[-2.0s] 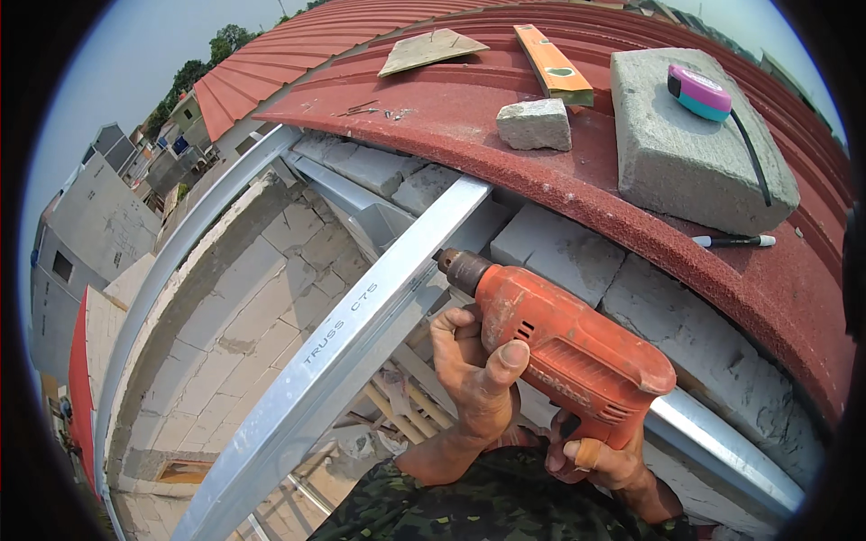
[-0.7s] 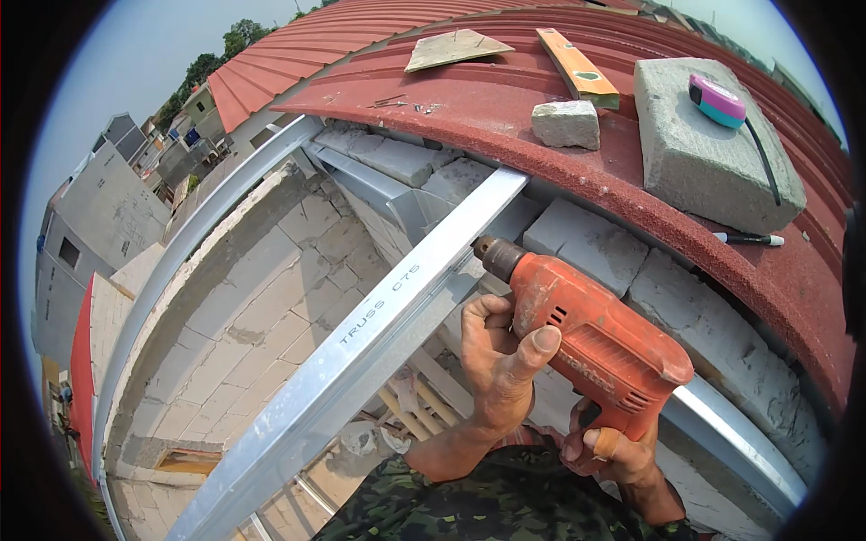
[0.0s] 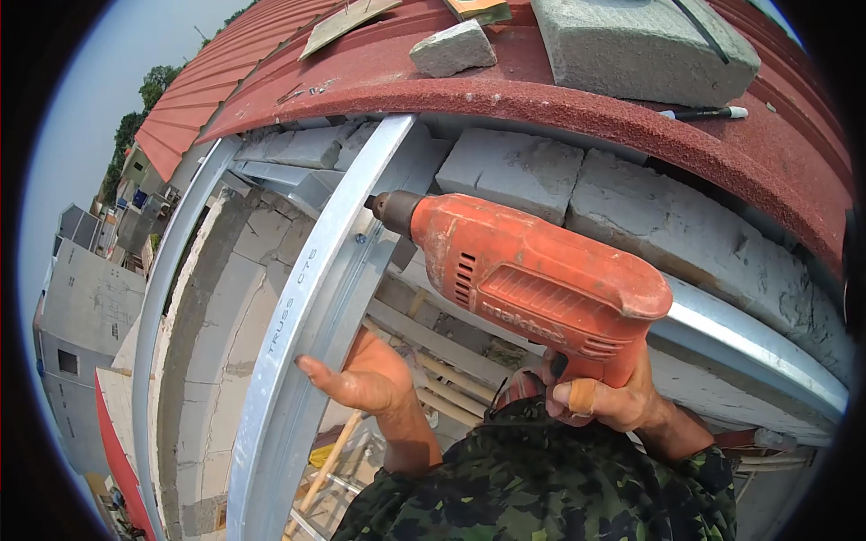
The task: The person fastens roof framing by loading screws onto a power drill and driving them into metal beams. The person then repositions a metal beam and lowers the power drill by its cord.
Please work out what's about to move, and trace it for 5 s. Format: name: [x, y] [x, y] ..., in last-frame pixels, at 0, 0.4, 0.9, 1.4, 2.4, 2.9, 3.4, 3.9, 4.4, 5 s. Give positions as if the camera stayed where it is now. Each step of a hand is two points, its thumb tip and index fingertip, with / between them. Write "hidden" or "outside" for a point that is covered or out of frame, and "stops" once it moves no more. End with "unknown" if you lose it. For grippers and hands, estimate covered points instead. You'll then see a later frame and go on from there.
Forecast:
orange power drill: [533, 281] [533, 286] [535, 281] [538, 280] [545, 274] [555, 269] [544, 270] [540, 280] [564, 276] [617, 276]
left hand: [300, 366]/[288, 310] [312, 345]/[299, 308] [313, 345]/[300, 311] [318, 345]/[306, 309] [324, 339]/[307, 313] [340, 342]/[322, 316] [314, 340]/[303, 311] [301, 354]/[285, 304] [340, 354]/[321, 319] [346, 359]/[339, 333]
right hand: [561, 391]/[551, 358] [565, 396]/[552, 348] [566, 394]/[553, 341] [572, 399]/[554, 325] [570, 392]/[552, 322] [575, 394]/[561, 327] [564, 394]/[552, 317] [562, 395]/[553, 328] [580, 394]/[566, 328] [606, 384]/[594, 325]

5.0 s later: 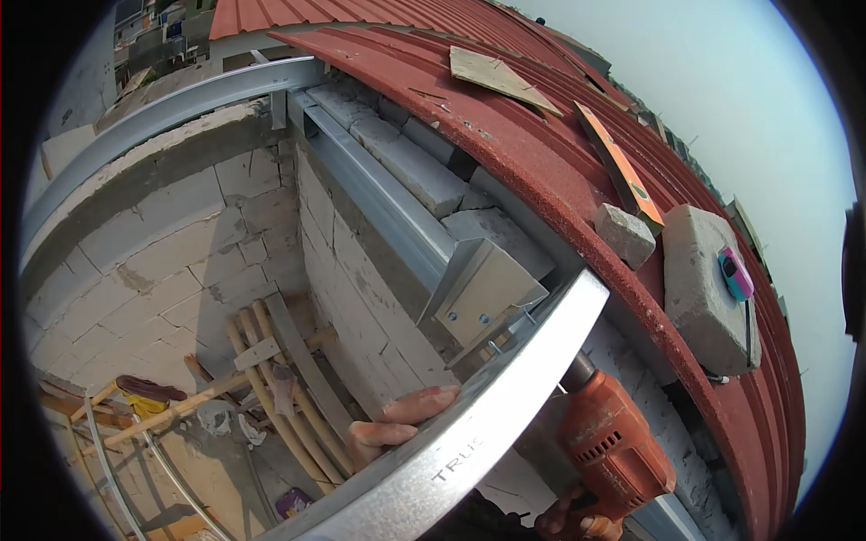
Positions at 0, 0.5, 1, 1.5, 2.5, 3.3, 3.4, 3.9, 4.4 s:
orange power drill: [612, 446] [619, 453] [618, 454] [602, 440] [545, 423] [533, 442] [532, 445] [528, 452] [487, 521]
left hand: [410, 444]/[403, 410] [429, 455]/[419, 431] [417, 449]/[414, 408] [396, 442]/[388, 391] [361, 415]/[335, 334] [370, 416]/[344, 340] [369, 416]/[343, 344] [364, 433]/[337, 351] outside/[492, 459]
right hand: [579, 514]/[572, 472] [576, 520]/[572, 478] [570, 516]/[566, 475] [569, 518]/[562, 476] [533, 513]/[541, 473] [522, 524]/[526, 495] [518, 524]/[527, 491] [515, 531]/[517, 522] outside/[499, 509]

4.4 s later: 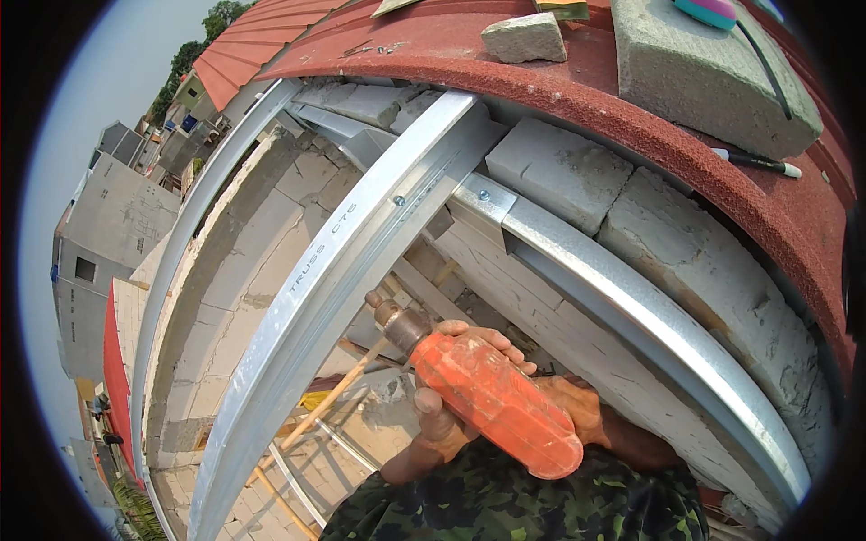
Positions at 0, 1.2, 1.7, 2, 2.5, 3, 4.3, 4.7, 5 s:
orange power drill: [487, 395] [438, 390] [448, 394] [454, 399] [462, 404] [466, 408] [456, 398] [447, 395] [447, 402]
left hand: [410, 409]/[466, 318] [428, 394]/[438, 354] [439, 389]/[448, 356] [446, 394]/[454, 364] [454, 395]/[462, 372] [461, 399]/[469, 375] [447, 380]/[458, 363] [437, 381]/[448, 361] [435, 387]/[441, 368]
right hand: [531, 435]/[529, 387] [560, 389]/[555, 386] [553, 387]/[551, 382] [547, 394]/[545, 388] [547, 402]/[545, 395] [543, 402]/[542, 394] [607, 394]/[599, 388] [570, 376]/[566, 370] [462, 371]/[447, 350]

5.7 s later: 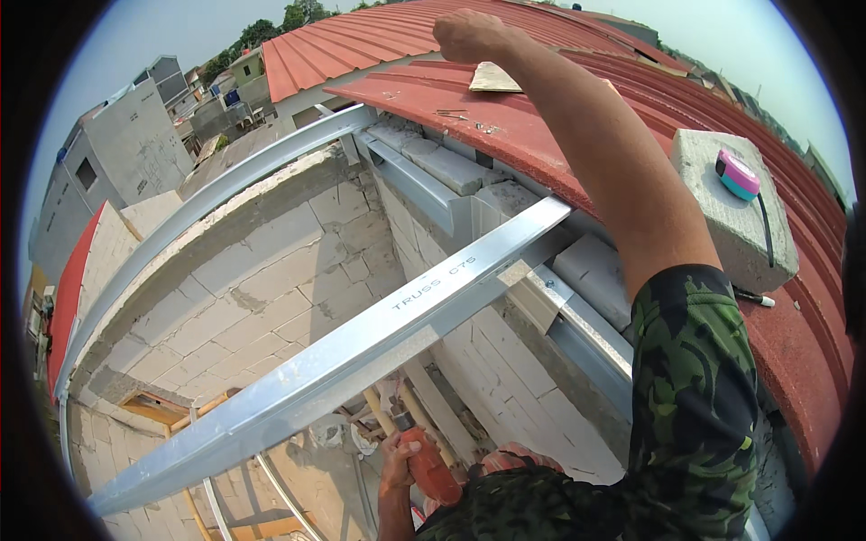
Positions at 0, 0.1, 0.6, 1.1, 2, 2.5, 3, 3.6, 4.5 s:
orange power drill: [428, 465] [421, 470] [420, 464] [421, 467] [437, 459] [442, 472] [442, 471] [444, 471] [542, 426]
small metal screw: hidden hidden hidden hidden hidden [449, 398] [452, 401] [451, 400] [497, 293]
left hand: [416, 446]/[421, 432] [409, 452]/[413, 438] [407, 448]/[411, 435] [407, 449]/[409, 434] [439, 450]/[443, 426] [447, 477]/[456, 448] [451, 475]/[458, 449] [451, 474]/[460, 447] [538, 404]/[553, 371]
right hand: [445, 48]/[442, 46] [477, 81]/[472, 84] [482, 126]/[487, 123] [494, 107]/[497, 106] [500, 175]/[488, 147] [458, 396]/[451, 390] [460, 397]/[443, 382] [461, 400]/[435, 381] [525, 485]/[525, 446]

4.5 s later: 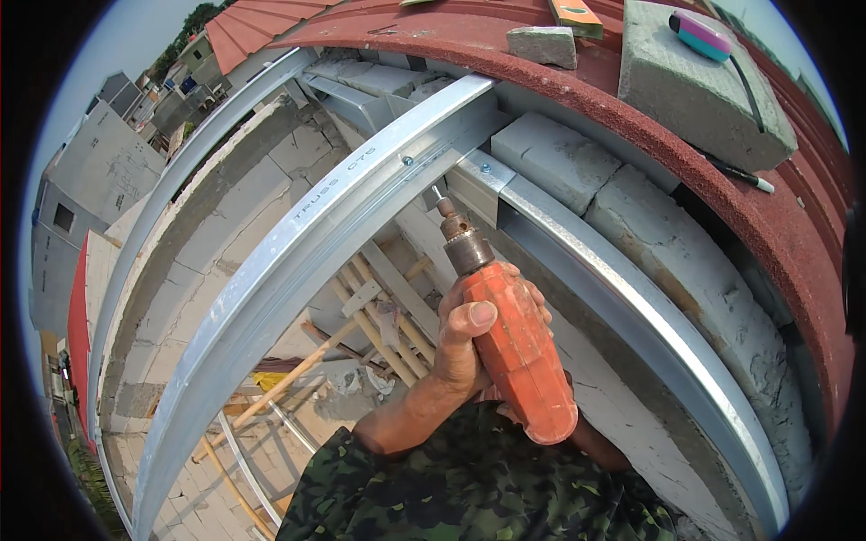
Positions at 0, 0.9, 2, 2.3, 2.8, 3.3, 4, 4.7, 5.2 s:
orange power drill: [511, 338] [542, 283] [542, 269] [542, 269] [547, 264] stops
small metal screw: [436, 192] [443, 160] [433, 162] [434, 162] [431, 166] [428, 162] [428, 158] [431, 162] [432, 164]
left hand: [482, 308]/[510, 271] [365, 251]/[352, 200] [426, 192]/[412, 173] [427, 188]/[414, 169] [427, 188]/[411, 168] [428, 193]/[412, 173] [424, 195]/[422, 182] [427, 196]/[429, 187] [427, 197]/[432, 193]
right hand: [509, 408]/[503, 363] [527, 386]/[533, 345] [537, 376]/[546, 309] [541, 374]/[549, 310] [546, 372]/[554, 308] [548, 369]/[556, 302] [557, 362]/[555, 288] [556, 368]/[555, 306] [556, 368]/[555, 305]

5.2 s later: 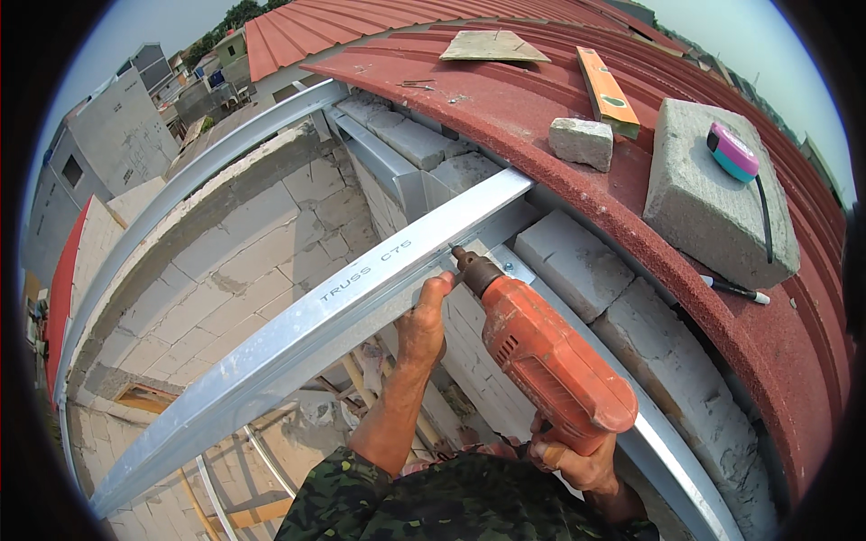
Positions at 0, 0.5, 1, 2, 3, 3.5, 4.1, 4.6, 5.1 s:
left hand: [441, 279]/[445, 272] [441, 280]/[442, 271] [443, 283]/[442, 273] [444, 280]/[446, 273] [447, 283]/[449, 278] [428, 279]/[439, 276] stops
right hand: [542, 451]/[548, 395] [542, 450]/[549, 391] [542, 449]/[543, 413] [543, 448]/[544, 413] [546, 450]/[547, 413] [544, 449]/[546, 397] stops

